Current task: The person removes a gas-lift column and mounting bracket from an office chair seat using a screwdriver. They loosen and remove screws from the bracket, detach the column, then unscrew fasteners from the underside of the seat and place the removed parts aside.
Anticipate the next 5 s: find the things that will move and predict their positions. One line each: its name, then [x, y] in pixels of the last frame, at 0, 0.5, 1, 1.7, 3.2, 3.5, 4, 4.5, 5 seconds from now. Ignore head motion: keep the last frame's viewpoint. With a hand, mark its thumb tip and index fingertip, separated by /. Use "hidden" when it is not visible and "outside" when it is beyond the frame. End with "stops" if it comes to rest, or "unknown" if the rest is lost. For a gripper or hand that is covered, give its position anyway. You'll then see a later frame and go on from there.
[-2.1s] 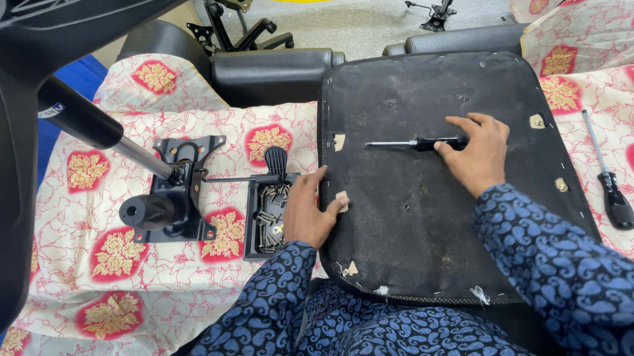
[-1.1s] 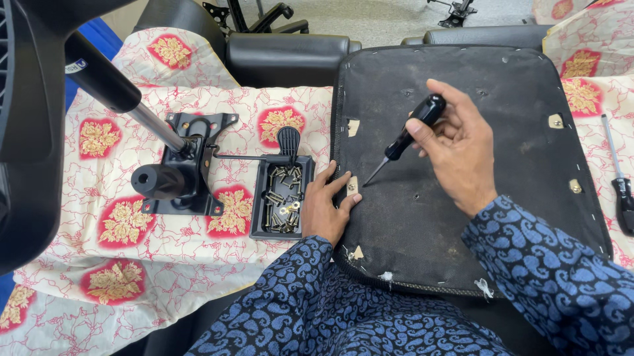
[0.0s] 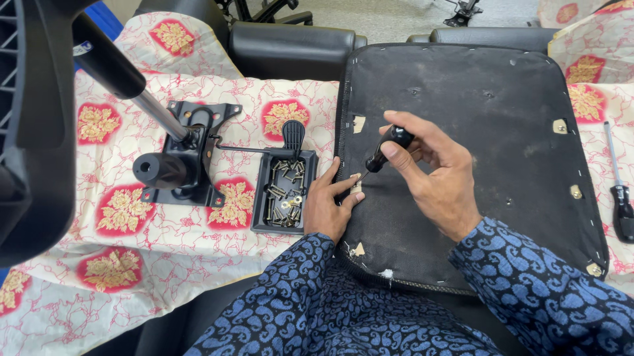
black-handled screwdriver: [381, 155] [377, 152] [372, 152] [372, 144] [375, 149] [376, 147] [378, 148] [380, 147] [384, 145]
right hand: [384, 150]/[387, 116] [378, 143]/[377, 111] [375, 137]/[373, 113] [383, 121]/[383, 103] [395, 129]/[384, 109] [384, 129]/[382, 110] [385, 131]/[381, 112] [397, 122]/[391, 107] [409, 112]/[396, 95]

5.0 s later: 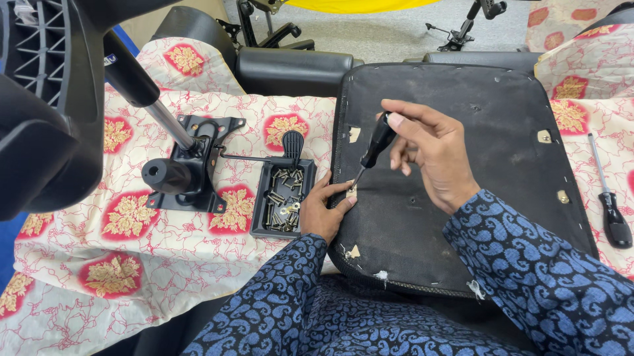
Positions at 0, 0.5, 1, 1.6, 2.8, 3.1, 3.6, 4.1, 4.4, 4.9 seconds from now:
right hand: [395, 120]/[383, 106] [398, 122]/[379, 111] [393, 120]/[376, 107] [394, 118]/[381, 102] [383, 120]/[374, 105] [392, 117]/[377, 107] [392, 113]/[381, 101] [396, 107]/[383, 97] [383, 112]/[378, 98] [388, 112]/[383, 96]

